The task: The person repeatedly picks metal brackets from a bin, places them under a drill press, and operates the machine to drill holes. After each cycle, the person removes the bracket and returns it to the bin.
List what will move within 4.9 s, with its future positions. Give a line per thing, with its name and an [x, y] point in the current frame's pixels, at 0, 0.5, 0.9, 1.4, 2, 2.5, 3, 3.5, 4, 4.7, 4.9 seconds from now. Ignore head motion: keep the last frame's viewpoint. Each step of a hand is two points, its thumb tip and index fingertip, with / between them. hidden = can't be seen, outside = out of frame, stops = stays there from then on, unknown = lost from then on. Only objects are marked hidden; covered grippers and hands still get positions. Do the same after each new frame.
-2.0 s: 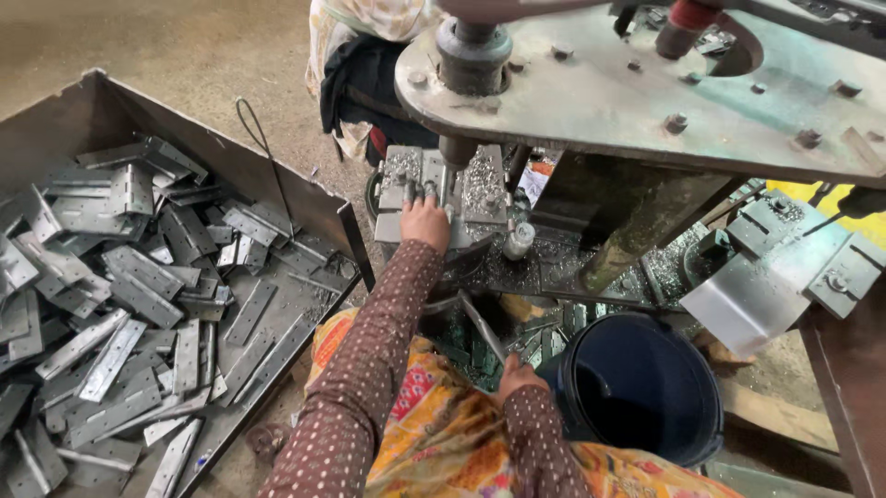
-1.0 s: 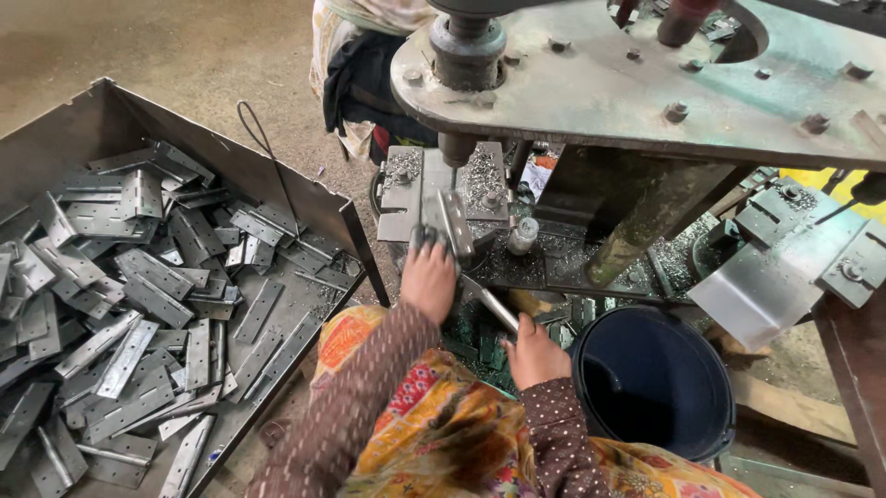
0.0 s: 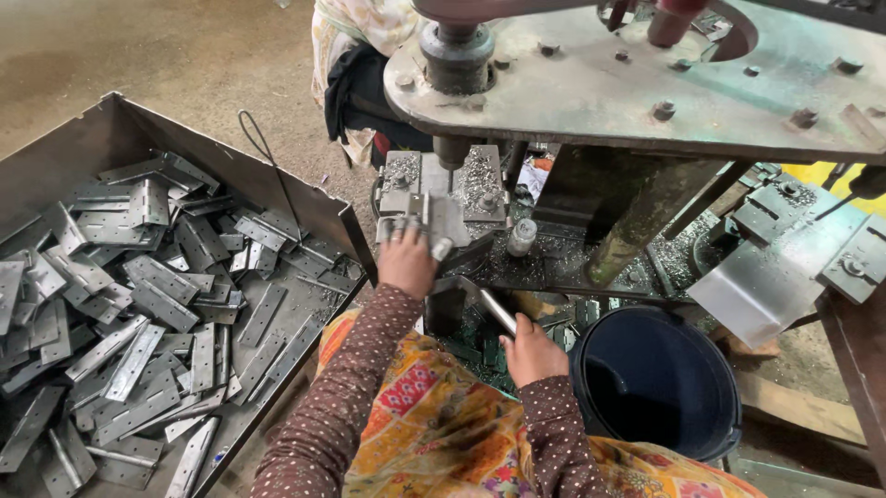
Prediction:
metal drill press lever handle: [497, 310] [490, 321] [488, 320] [491, 316] [490, 327] [502, 305] [508, 303] [505, 311] [501, 310] [493, 330] [500, 311]
steel hinge bracket: [422, 216] [438, 206] [435, 186] [437, 179] [437, 168] [441, 169] [441, 169] [441, 169] [441, 169] [436, 159] [434, 163]
steel hinge bracket: [204, 358] [204, 358] [204, 358] [204, 358] [204, 358] [204, 358] [216, 349] [248, 305] [442, 227] [436, 206] [437, 213]
left hand: [429, 255]/[420, 234] [436, 237]/[432, 233] [437, 216]/[432, 212] [441, 209]/[438, 211] [435, 202]/[434, 203] [289, 321]/[277, 309] [221, 380]/[202, 366] [247, 308]/[224, 298] [447, 271]/[437, 255] [441, 241]/[435, 235] [442, 248]/[439, 236]
right hand: [504, 336]/[521, 313] [506, 369]/[524, 349] [515, 353]/[526, 338] [506, 370]/[528, 344] [503, 389]/[526, 347] [514, 339]/[531, 311] [516, 334]/[533, 305] [512, 340]/[528, 310] [511, 337]/[526, 310] [507, 390]/[528, 355] [516, 362]/[538, 342]

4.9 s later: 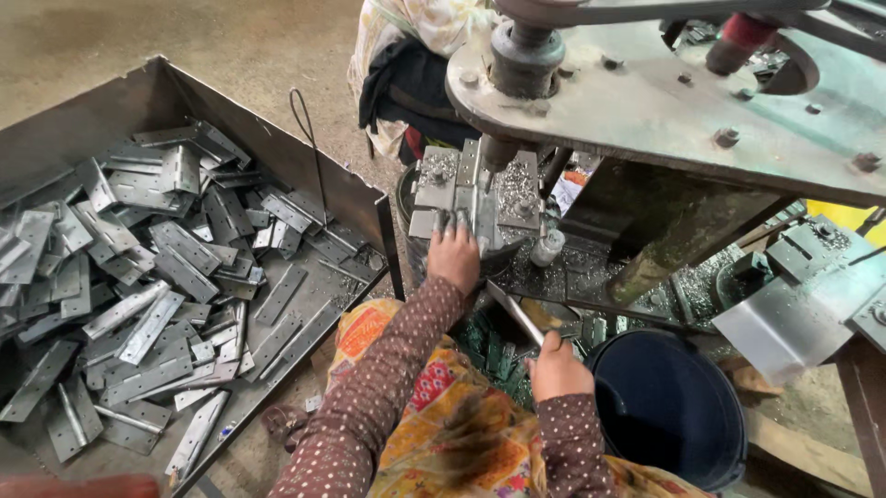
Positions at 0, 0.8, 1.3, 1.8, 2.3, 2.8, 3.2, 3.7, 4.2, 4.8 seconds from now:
metal drill press lever handle: [519, 315] [507, 325] [506, 317] [504, 326] [506, 334] [506, 333] [520, 316] [515, 312] [519, 321] [510, 326]
steel hinge bracket: [472, 210] [474, 189] [476, 170] [475, 178] [475, 170] [475, 169] [474, 202] [470, 204] [451, 220] [477, 205]
left hand: [471, 246]/[469, 233] [467, 224]/[464, 219] [473, 207]/[470, 207] [470, 216]/[465, 214] [468, 202]/[465, 203] [469, 199]/[464, 198] [470, 246]/[467, 239] [475, 222]/[470, 218] [459, 253]/[446, 230] [472, 235]/[466, 223]
right hand: [529, 367]/[553, 350] [509, 381]/[536, 350] [515, 380]/[538, 352] [507, 381]/[537, 344] [513, 389]/[538, 358] [514, 390]/[535, 371] [523, 354]/[548, 341] [519, 349]/[542, 340] [521, 350]/[542, 344] [516, 384]/[540, 362]

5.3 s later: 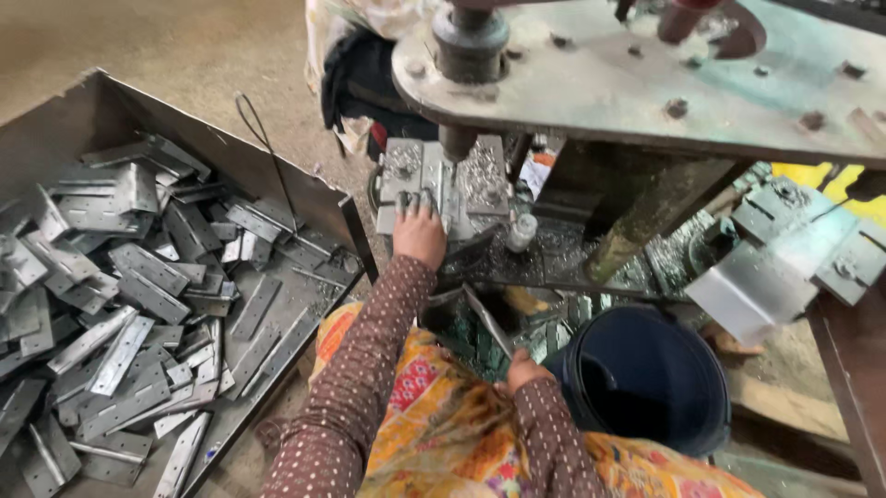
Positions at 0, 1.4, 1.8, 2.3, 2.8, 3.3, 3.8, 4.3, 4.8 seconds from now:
metal drill press lever handle: [489, 322] [511, 314] [512, 306] [515, 303] [510, 316] [496, 315] [492, 322] [488, 317] [489, 330]
steel hinge bracket: [438, 187] [440, 170] [440, 170] [440, 170] [440, 170] [440, 170] [439, 152] hidden hidden
steel hinge bracket: [123, 356] [123, 356] [123, 356] [145, 347] [231, 276] [442, 228] [441, 199] [435, 181] [438, 196]
left hand: [441, 225]/[433, 217] [292, 317]/[281, 310] [164, 370]/[125, 360] [155, 367]/[152, 355] [253, 283]/[232, 265] [451, 265]/[439, 251] [446, 240]/[437, 229] [439, 217]/[438, 215] [440, 235]/[436, 232]
right hand: [499, 385]/[526, 358] [519, 347]/[540, 319] [519, 338]/[544, 313] [522, 336]/[545, 308] [516, 346]/[539, 318] [506, 347]/[528, 319] [507, 382]/[525, 354] [518, 350]/[519, 376] [492, 395]/[520, 349]

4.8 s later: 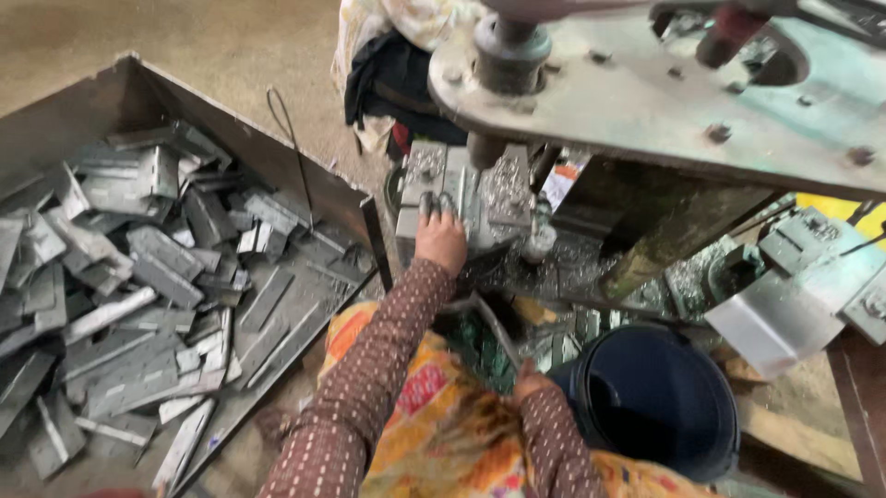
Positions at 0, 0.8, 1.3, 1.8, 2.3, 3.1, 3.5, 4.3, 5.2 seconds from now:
metal drill press lever handle: [500, 331] [509, 313] [510, 317] [510, 318] [515, 317] [508, 319] [498, 326] [511, 312] [511, 325]
steel hinge bracket: [458, 192] [456, 175] [459, 171] [467, 236] [431, 213] [460, 205] [458, 197] [461, 178] [459, 163]
left hand: [457, 232]/[453, 229] [452, 207]/[451, 204] [460, 208]/[455, 208] [467, 247]/[467, 245] [440, 244]/[422, 231] [460, 230]/[453, 224] [458, 236]/[449, 224] [459, 217]/[454, 213] [458, 221]/[453, 215]
right hand: [500, 396]/[530, 351] [516, 358]/[544, 338] [521, 363]/[548, 335] [519, 348]/[545, 316] [519, 347]/[543, 318] [525, 369]/[546, 346] [505, 389]/[529, 351] [519, 365]/[544, 340] [526, 382]/[549, 350]

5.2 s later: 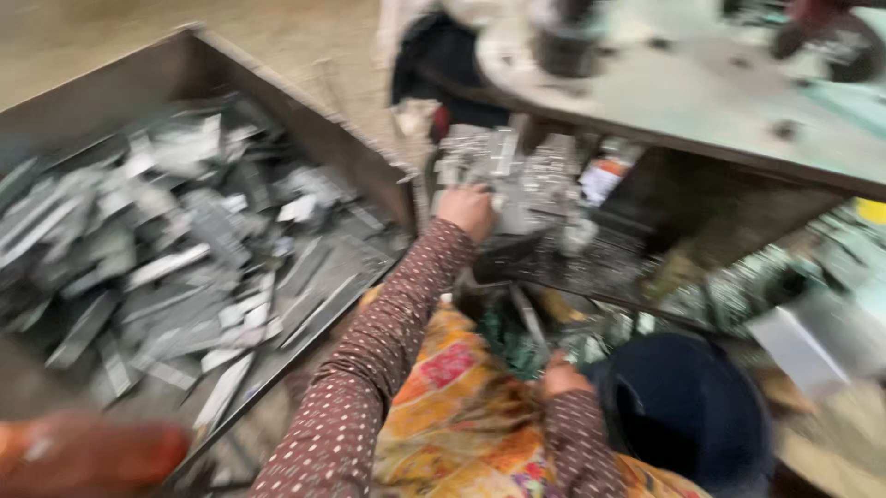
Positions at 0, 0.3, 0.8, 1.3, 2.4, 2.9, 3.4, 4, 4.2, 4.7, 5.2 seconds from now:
metal drill press lever handle: [530, 321] [546, 302] [533, 309] [536, 315] [521, 311] stops
steel hinge bracket: [498, 155] [503, 152] [503, 152] [503, 152] [497, 142] [493, 133] [498, 132] hidden hidden hidden hidden
steel hinge bracket: hidden hidden [294, 259] [288, 248] [489, 189] [488, 179] [493, 177] [489, 168] [486, 179] [491, 170] [492, 151]
left hand: [490, 211]/[486, 206] [322, 265]/[313, 255] [303, 271]/[296, 267] [299, 251]/[286, 236] [487, 228]/[479, 218] [485, 222]/[478, 213] [484, 220]/[478, 214] [480, 207]/[476, 200] [480, 214]/[477, 209] [483, 207]/[480, 203] [488, 186]/[483, 187]
right hand: [540, 379]/[566, 350] [548, 341]/[577, 333] [541, 355]/[565, 336] [538, 362]/[567, 325] [522, 363]/[549, 347] [512, 373]/[543, 352] [509, 375]/[532, 364] [508, 375]/[539, 348] [525, 358]/[547, 346] [516, 363]/[547, 345] [516, 367]/[544, 345]

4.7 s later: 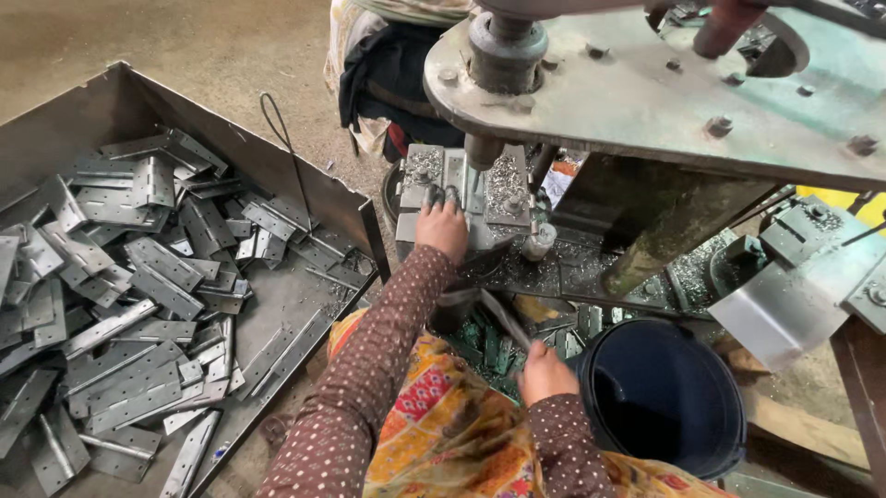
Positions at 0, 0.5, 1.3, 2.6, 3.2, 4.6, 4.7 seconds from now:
metal drill press lever handle: [508, 321] [506, 323] [512, 314] [506, 317] [501, 324] [537, 331] [530, 321]
steel hinge bracket: [461, 184] [460, 165] [437, 206] [462, 211] [459, 191] [460, 169] [460, 169]
left hand: [458, 220]/[454, 217] [460, 199]/[455, 199] [466, 226]/[466, 213] [473, 249]/[459, 232] [459, 220]/[454, 216] [428, 251]/[420, 233] [381, 269]/[370, 249]
right hand: [512, 375]/[541, 353] [512, 379]/[537, 352] [521, 350]/[541, 344] [527, 354]/[542, 352] [523, 368]/[538, 351] [531, 364]/[550, 348] [532, 352]/[553, 336]

